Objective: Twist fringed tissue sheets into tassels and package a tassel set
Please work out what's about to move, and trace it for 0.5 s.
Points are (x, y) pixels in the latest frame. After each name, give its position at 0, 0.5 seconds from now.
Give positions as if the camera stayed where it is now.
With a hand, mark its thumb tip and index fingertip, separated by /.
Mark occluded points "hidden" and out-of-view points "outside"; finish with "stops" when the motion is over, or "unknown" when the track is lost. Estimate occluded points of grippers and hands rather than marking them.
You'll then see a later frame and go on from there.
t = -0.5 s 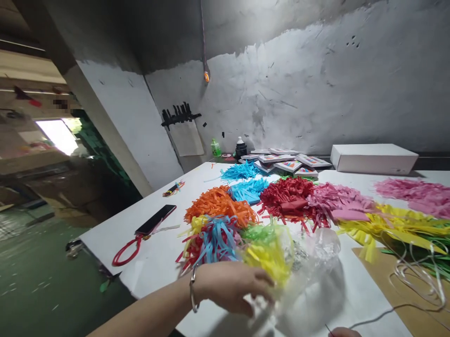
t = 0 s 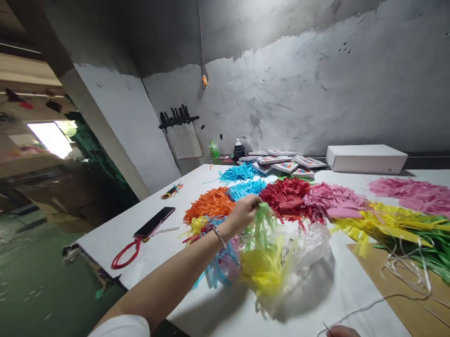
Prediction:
green tissue tassel: (264, 225) (282, 285)
left hand: (261, 208)/(264, 210) (263, 318)/(283, 329)

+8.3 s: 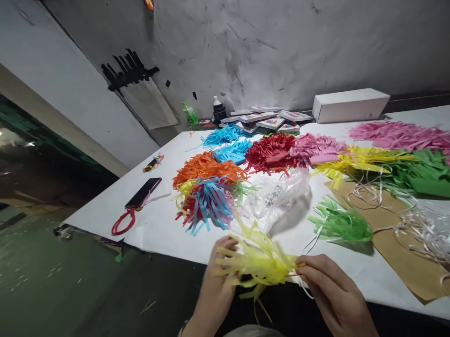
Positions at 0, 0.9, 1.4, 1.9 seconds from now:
yellow tissue tassel: (260, 262) (274, 305) (274, 303) (281, 297)
left hand: (247, 264)/(245, 250) (282, 279)/(290, 286) (283, 277)/(289, 284) (290, 293)/(296, 297)

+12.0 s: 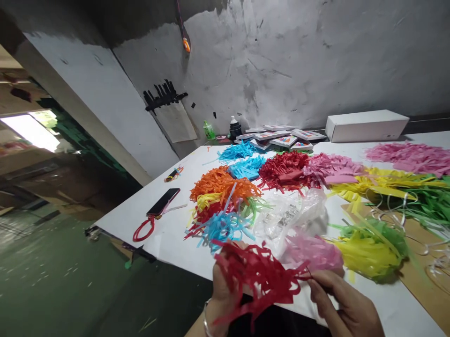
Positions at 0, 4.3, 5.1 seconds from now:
metal needle: (309, 272) (264, 241) (280, 252)
red tissue tassel: (259, 276) (335, 241) (335, 241)
blue tissue tassel: (225, 229) (225, 229) (257, 247)
right hand: (310, 286)/(302, 278) (273, 249)/(267, 250) (288, 259)/(278, 264)

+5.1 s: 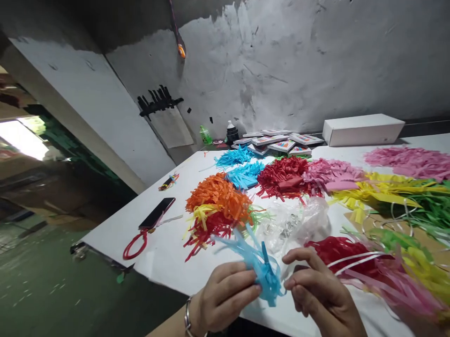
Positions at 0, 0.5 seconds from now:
white ribbon: (355, 259) (372, 271)
metal needle: (287, 279) (304, 287)
blue tissue tassel: (260, 267) (289, 306)
left hand: (246, 301)/(263, 288) (284, 319)/(293, 314)
right hand: (296, 289)/(286, 294) (308, 296)/(298, 307)

